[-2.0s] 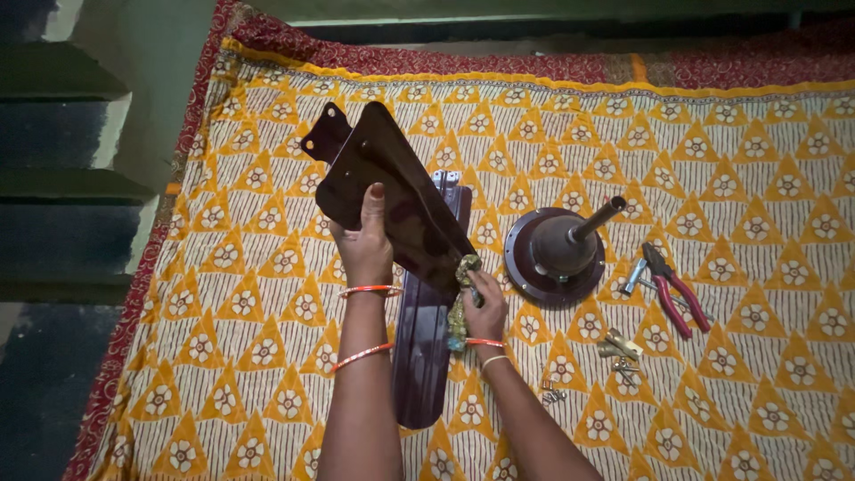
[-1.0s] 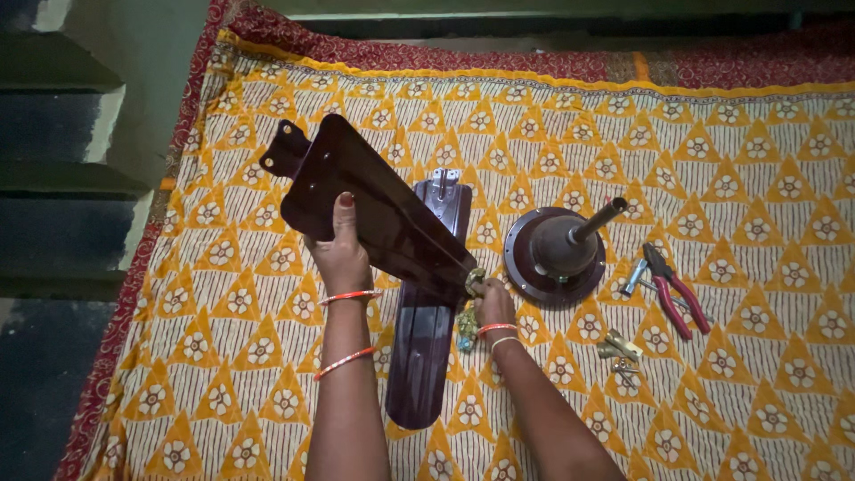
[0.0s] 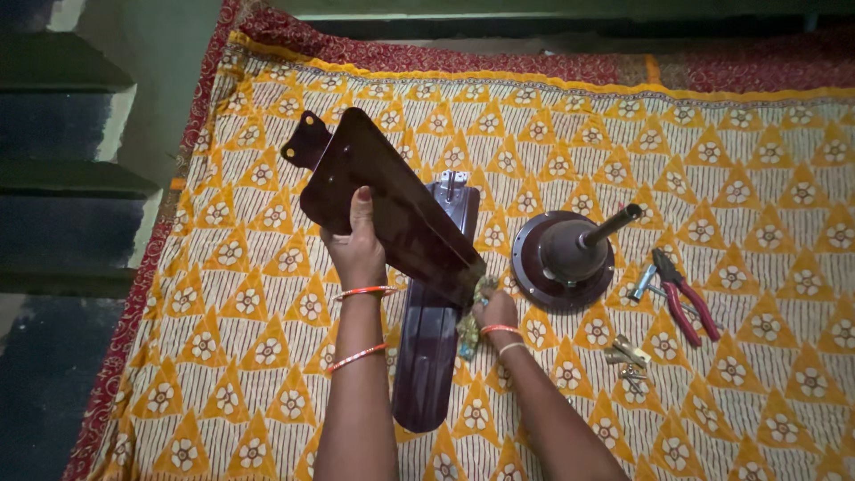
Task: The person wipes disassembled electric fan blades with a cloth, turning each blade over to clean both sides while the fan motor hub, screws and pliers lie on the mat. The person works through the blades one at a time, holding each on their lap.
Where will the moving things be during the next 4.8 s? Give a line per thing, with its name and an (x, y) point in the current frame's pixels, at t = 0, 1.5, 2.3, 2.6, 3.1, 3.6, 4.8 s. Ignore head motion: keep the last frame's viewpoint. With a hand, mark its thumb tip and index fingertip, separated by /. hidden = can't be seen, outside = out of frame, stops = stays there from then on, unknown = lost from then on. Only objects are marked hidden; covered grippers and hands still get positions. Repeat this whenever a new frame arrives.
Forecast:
dark maroon fan blade: (395, 215) (456, 169) (390, 231) (374, 228) stops
dark maroon fan blade: (430, 307) (430, 307) (430, 307) (430, 307) (430, 307) (438, 289) (459, 245)
green patterned cleaning rag: (474, 314) (475, 282) (441, 312) (460, 321) (462, 333) (460, 337) (483, 301)
left hand: (363, 193)/(345, 187) (456, 287)/(434, 274) (386, 283)/(367, 275) (358, 288)/(341, 283) (365, 297)/(341, 279) (431, 322)/(404, 299) (451, 272)/(435, 272)
right hand: (473, 299)/(478, 283) (474, 233)/(486, 226) (437, 275)/(440, 259) (463, 279)/(470, 275) (461, 290)/(475, 279) (461, 296)/(469, 288) (480, 260)/(485, 253)

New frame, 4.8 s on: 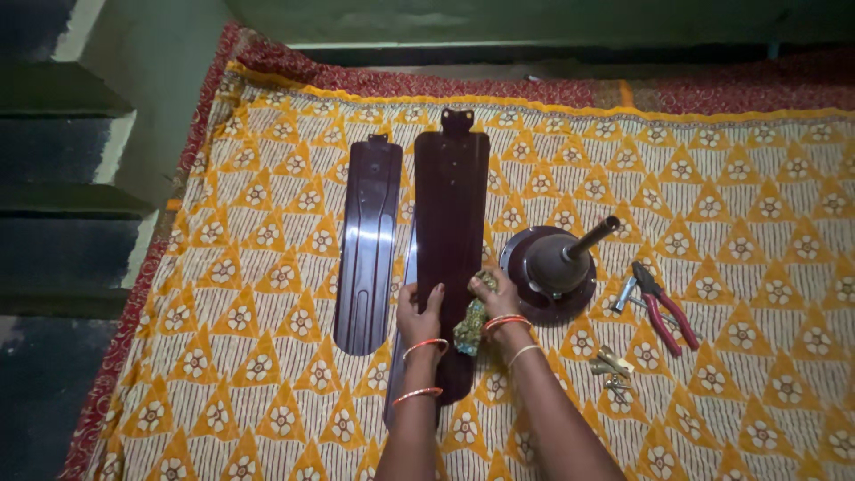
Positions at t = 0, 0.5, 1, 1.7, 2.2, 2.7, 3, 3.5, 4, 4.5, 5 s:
dark maroon fan blade: (448, 261) (462, 233) (471, 234) (485, 249) (490, 248) (454, 251) (454, 258) (454, 249) (460, 246) (455, 245) (441, 227)
green patterned cleaning rag: (473, 315) (485, 285) (489, 274) (494, 181) (495, 177) (469, 177) (472, 177) (489, 202) (484, 193) (486, 197) (482, 216)
left hand: (441, 287)/(426, 287) (442, 212)/(429, 201) (451, 160)/(432, 132) (459, 167)/(456, 139) (462, 174)/(465, 147) (445, 180)/(448, 149) (449, 183)/(449, 156) (454, 189)/(455, 163) (455, 192)/(458, 164) (450, 189)/(451, 165) (431, 187)/(428, 163)
right hand: (469, 275)/(474, 268) (481, 252)/(488, 234) (483, 246)/(489, 229) (516, 166)/(533, 135) (497, 161)/(511, 140) (459, 178)/(464, 154) (464, 180)/(471, 154) (489, 170)/(496, 141) (489, 159)/(493, 131) (483, 182)/(492, 161) (479, 190)/(482, 169)

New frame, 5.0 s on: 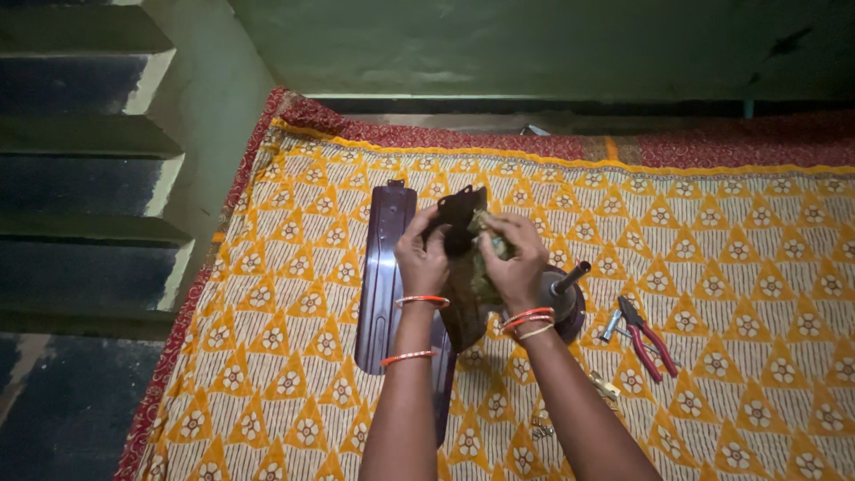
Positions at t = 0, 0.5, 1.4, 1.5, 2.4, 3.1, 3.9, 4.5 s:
dark maroon fan blade: (462, 271) (461, 271) (454, 273) (454, 270) (454, 267) (460, 267) (450, 248) (432, 252)
green patterned cleaning rag: (486, 254) (478, 248) (477, 252) (477, 261) (473, 248) (464, 234) (438, 254) (444, 296)
left hand: (443, 228)/(441, 208) (446, 226)/(441, 208) (435, 225)/(432, 210) (432, 225)/(428, 210) (435, 224)/(432, 210) (444, 225)/(443, 202) (429, 231)/(434, 213) (402, 224)/(397, 208)
right hand: (484, 232)/(486, 215) (483, 214)/(485, 196) (483, 218)/(488, 205) (482, 234)/(485, 222) (476, 227)/(481, 213) (453, 228)/(457, 211) (438, 266)/(436, 243) (442, 297)/(441, 280)

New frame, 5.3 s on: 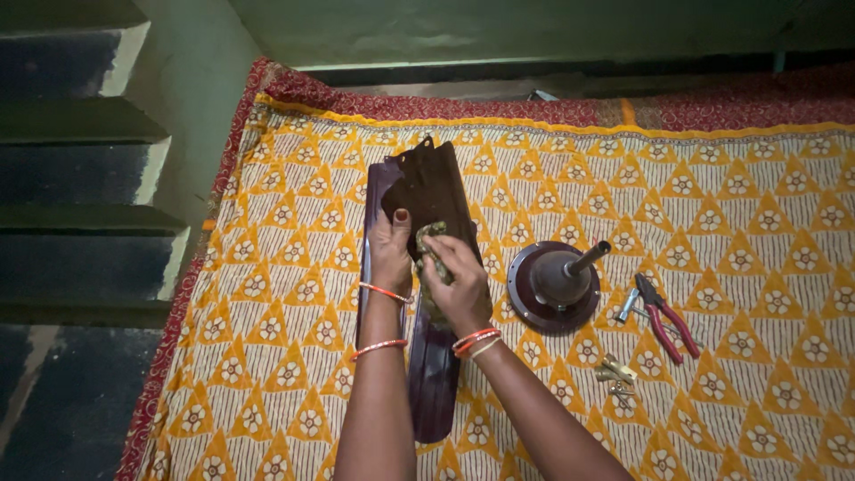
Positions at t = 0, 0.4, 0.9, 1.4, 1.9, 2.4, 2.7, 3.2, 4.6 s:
green patterned cleaning rag: (430, 261) (425, 248) (442, 249) (459, 283) (458, 230) (458, 297) (425, 280) (426, 255) (456, 236)
left hand: (402, 211)/(409, 199) (407, 213)/(419, 206) (395, 215)/(403, 200) (402, 214)/(408, 201) (407, 215)/(412, 201) (390, 219)/(386, 194) (394, 216)/(398, 206) stops
right hand: (427, 259)/(427, 234) (421, 232)/(418, 206) (434, 273)/(428, 254) (456, 275)/(454, 261) (453, 219)/(450, 199) (456, 288)/(455, 278) (415, 279)/(414, 262) (416, 281)/(416, 266) (456, 246)/(462, 207)

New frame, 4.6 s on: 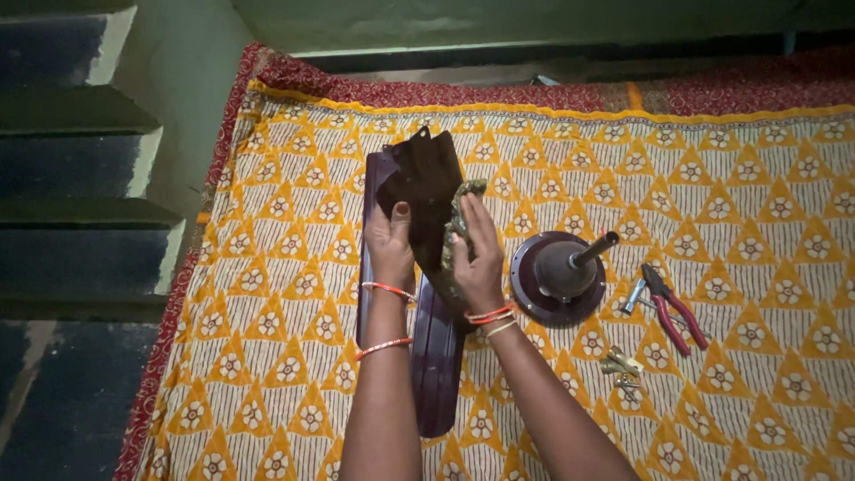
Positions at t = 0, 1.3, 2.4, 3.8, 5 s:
dark maroon fan blade: (434, 224) (425, 224) (427, 228) (449, 225) (452, 216)
green patterned cleaning rag: (458, 227) (467, 298) (465, 303) (450, 292) (475, 289)
left hand: (405, 202)/(402, 195) (385, 206)/(375, 186) (387, 209)/(380, 188) (419, 199)/(414, 186) (456, 256)/(454, 252)
right hand: (458, 238)/(464, 197) (474, 289)/(478, 273) (469, 299)/(470, 285) (448, 309)/(454, 296) (478, 302)/(486, 279)

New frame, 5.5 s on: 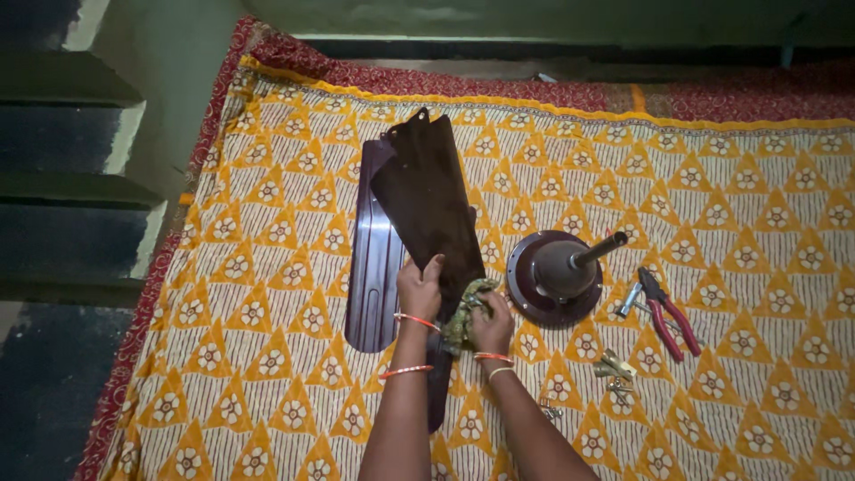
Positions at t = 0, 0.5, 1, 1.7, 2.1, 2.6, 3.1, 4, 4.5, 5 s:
dark maroon fan blade: (433, 216) (439, 212) (444, 215) (456, 220) (448, 218) (442, 224) (462, 216) (458, 231) (469, 241) (478, 245)
green patterned cleaning rag: (466, 310) (473, 274) (477, 319) (464, 328) (467, 286) (478, 214) (488, 243) (485, 191) (486, 162) (491, 154)
left hand: (440, 256)/(438, 249) (445, 255)/(440, 245) (449, 259)/(447, 253) (458, 262)/(456, 262) (453, 257)/(448, 255) (446, 259)/(446, 253) (464, 224)/(395, 176) (451, 195)/(445, 176) (465, 194)/(473, 174) (479, 179)/(479, 157)
right hand: (477, 305)/(481, 292) (482, 267)/(489, 243) (489, 301)/(493, 286) (465, 307)/(474, 304) (468, 280)/(475, 270) (489, 210)/(497, 177) (494, 244)/(511, 213) (505, 202)/(514, 160) (466, 186)/(484, 148) (488, 179)/(487, 143)

